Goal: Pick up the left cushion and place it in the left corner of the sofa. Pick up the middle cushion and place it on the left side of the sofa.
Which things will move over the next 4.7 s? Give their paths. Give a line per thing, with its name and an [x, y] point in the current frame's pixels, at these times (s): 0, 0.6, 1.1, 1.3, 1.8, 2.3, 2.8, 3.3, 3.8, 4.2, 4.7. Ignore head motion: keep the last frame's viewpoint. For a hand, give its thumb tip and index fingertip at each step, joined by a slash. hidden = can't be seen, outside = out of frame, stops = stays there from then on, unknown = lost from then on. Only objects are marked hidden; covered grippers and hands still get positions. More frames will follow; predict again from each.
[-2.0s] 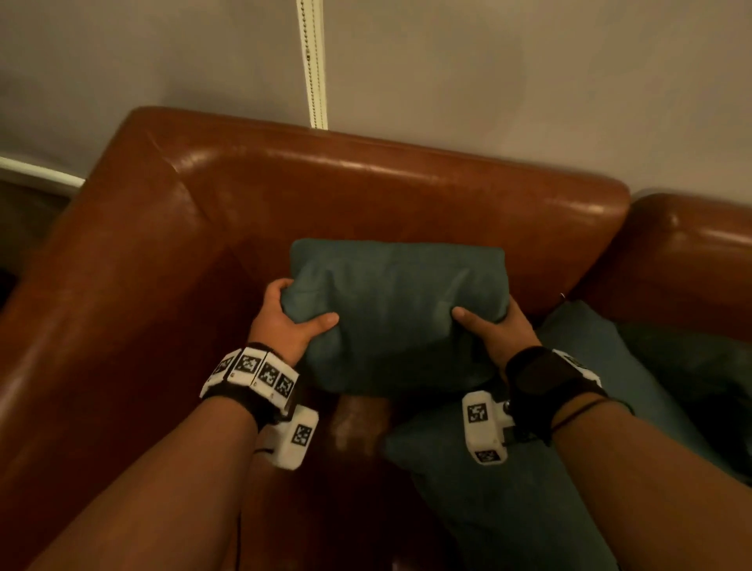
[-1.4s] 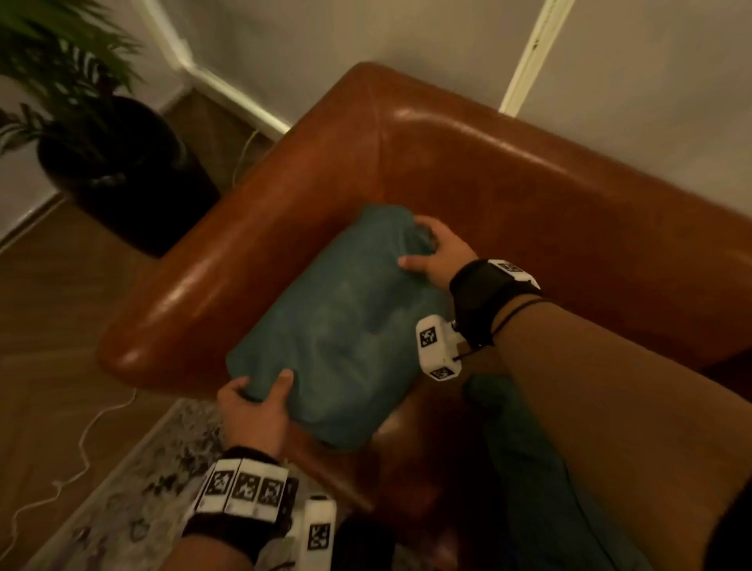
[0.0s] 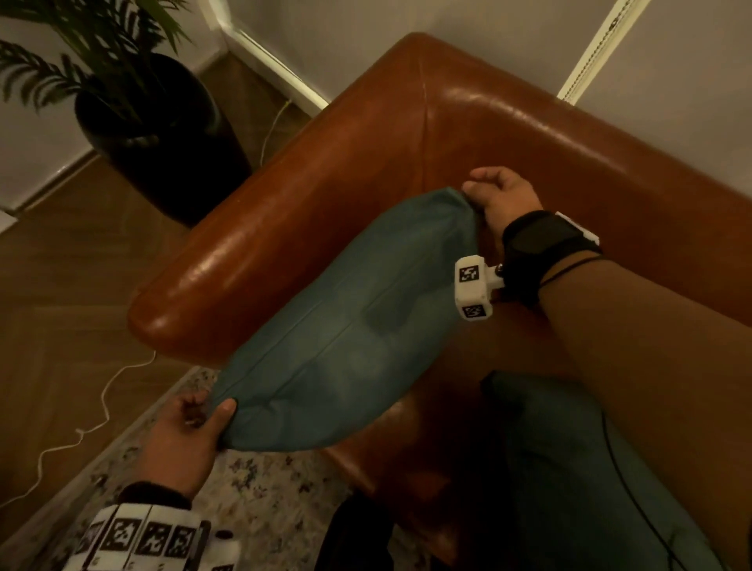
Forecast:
teal cushion: [347, 330] [377, 348] stops
teal cushion: [587, 483] [594, 502] [577, 484] [580, 457] [599, 336] [537, 295] [535, 300] [544, 297] [549, 308] [538, 287] [533, 289]
left hand: [230, 399]/[213, 401] [552, 430]/[520, 388] [602, 471]/[531, 438] [670, 485]/[589, 399] outside/[723, 270] [518, 200]/[493, 176] [518, 205]/[491, 182] [541, 299]/[600, 230] [531, 265]/[532, 204] [513, 261]/[511, 190] [555, 265]/[561, 188]
right hand: [466, 184]/[469, 175] [685, 411]/[701, 400] outside outside outside [745, 341]/outside outside [635, 364]/[697, 291] [664, 372]/[692, 371] [665, 331]/[692, 338] outside

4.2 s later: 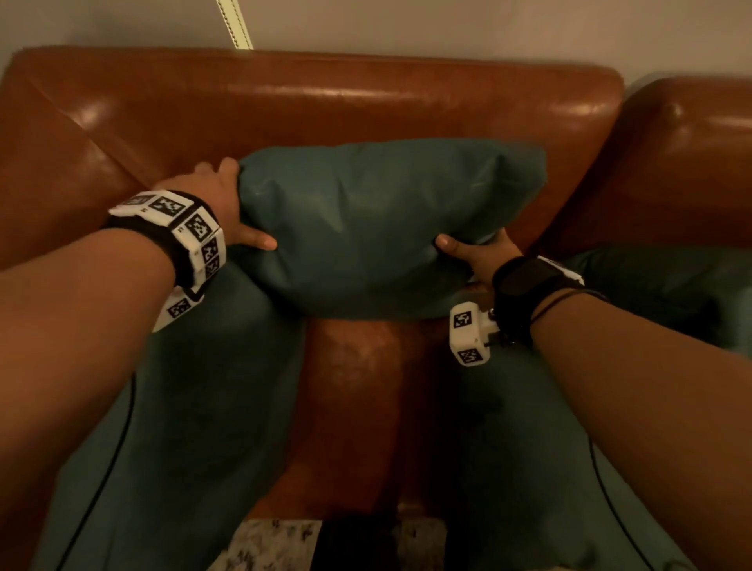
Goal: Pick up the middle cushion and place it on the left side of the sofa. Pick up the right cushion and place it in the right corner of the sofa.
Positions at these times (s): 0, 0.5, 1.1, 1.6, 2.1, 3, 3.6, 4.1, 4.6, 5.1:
teal cushion: [376, 226] [368, 232] [338, 226] [331, 250] stops
teal cushion: [676, 288] [676, 288] [676, 288] [720, 308] [715, 299] outside outside outside stops
left hand: [275, 248]/[232, 175] [291, 238]/[251, 154] [482, 273]/[448, 191] outside/[703, 334] outside outside outside outside/[729, 399] outside outside
right hand: [429, 233]/[470, 215] [499, 200]/[509, 195] [591, 256]/[615, 227] outside outside outside outside outside outside outside

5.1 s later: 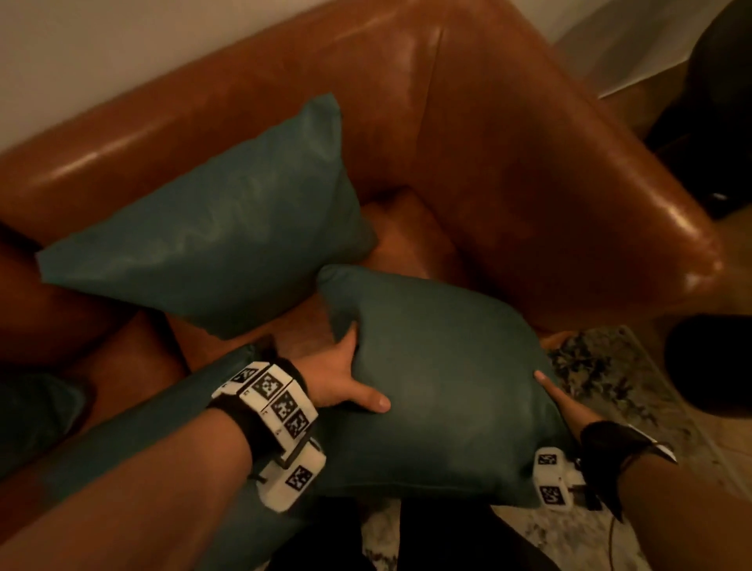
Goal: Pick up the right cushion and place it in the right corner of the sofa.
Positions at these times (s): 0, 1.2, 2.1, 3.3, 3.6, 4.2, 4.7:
teal cushion: [435, 389] [469, 247] [480, 193] [498, 192] [496, 200] [507, 195] [485, 201]
left hand: [392, 412]/[370, 313] [463, 236]/[400, 191] [453, 181]/[428, 164] [505, 143]/[480, 69] [453, 234]/[508, 154] [462, 187]/[413, 160] [404, 232]/[376, 229]
right hand: [528, 370]/[529, 392] [568, 301]/[517, 315] [521, 255]/[582, 200] [493, 233]/[544, 156] [520, 279]/[580, 211] [448, 263]/[450, 200] [439, 246]/[463, 184]

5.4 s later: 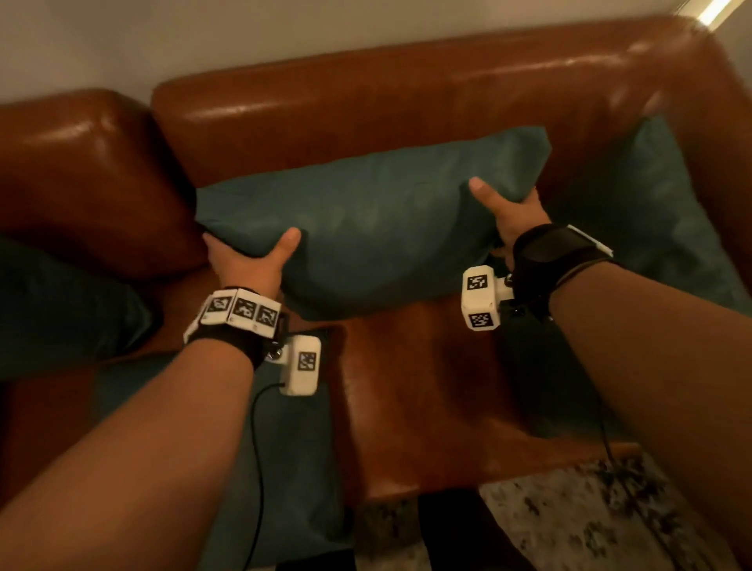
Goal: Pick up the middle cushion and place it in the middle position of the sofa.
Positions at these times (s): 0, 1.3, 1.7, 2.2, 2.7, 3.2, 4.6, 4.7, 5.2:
teal cushion: [376, 224] [383, 213] [392, 209] [390, 214] [388, 217] [379, 220] [360, 232] stops
teal cushion: [264, 459] [264, 459] [264, 459] [264, 459] [264, 459] [264, 459] [183, 465] [165, 486] [114, 464]
left hand: [297, 233]/[220, 228] [267, 237]/[265, 213] [263, 217]/[264, 211] [233, 188]/[237, 193] [396, 271]/[387, 167] [324, 262]/[298, 182] [72, 483]/[82, 450] [43, 503]/[62, 462] outside
right hand: [468, 176]/[504, 177] [529, 201]/[532, 177] [519, 189]/[518, 181] [540, 134]/[537, 135] [417, 278]/[400, 174] [436, 239]/[437, 153] [230, 435]/[266, 429] [208, 458]/[253, 449] [210, 466]/[255, 410]

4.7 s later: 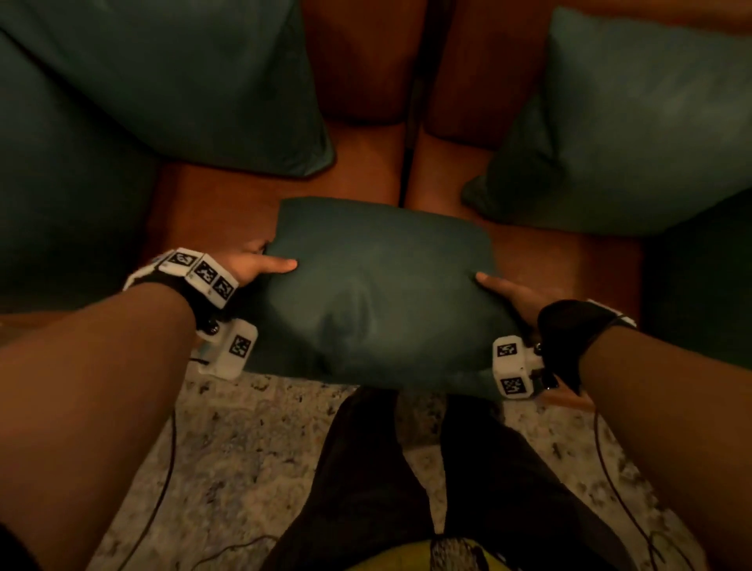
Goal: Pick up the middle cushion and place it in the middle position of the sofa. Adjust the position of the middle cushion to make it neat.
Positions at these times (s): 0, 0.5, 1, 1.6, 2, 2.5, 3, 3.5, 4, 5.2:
teal cushion: [194, 77] [194, 77] [194, 77] [194, 77] [194, 77] [194, 77] [194, 77] [194, 77] outside outside
teal cushion: [376, 297] [393, 249] [400, 180] [446, 99] [446, 71] [442, 60] [434, 64] [443, 69] [452, 53] [478, 45]
left hand: [297, 266]/[297, 242] [249, 249]/[249, 233] [292, 148]/[262, 139] [383, 64]/[361, 54] outside/[314, 18] [388, 50]/outside [388, 80]/outside [290, 31]/outside [235, 62]/outside outside
right hand: [471, 276]/[468, 292] [539, 269]/[527, 250] [515, 170]/[527, 178] [583, 36]/[580, 86] [598, 27]/[588, 60] [575, 17]/[588, 47] [452, 84]/outside [426, 67]/outside [341, 53]/outside outside

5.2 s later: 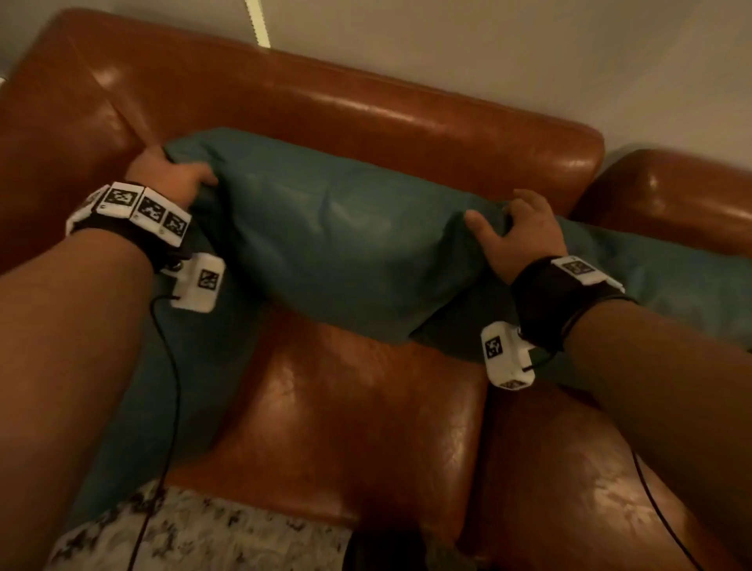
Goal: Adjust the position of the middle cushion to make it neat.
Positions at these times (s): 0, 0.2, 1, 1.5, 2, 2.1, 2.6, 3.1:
teal cushion: [341, 235] [332, 230] [358, 239] [339, 224] stops
teal cushion: [640, 294] [640, 294] [640, 294] [617, 309] [587, 301] stops
left hand: [219, 176]/[187, 167] [193, 142]/[173, 157] [213, 134]/[157, 106] [550, 238]/[501, 237] [491, 218]/[468, 221] [483, 218]/[459, 226] [511, 206]/[476, 210] [507, 206]/[470, 207]
right hand: [470, 213]/[501, 215] [485, 208]/[500, 210] [521, 210]/[516, 203] outside outside outside outside outside

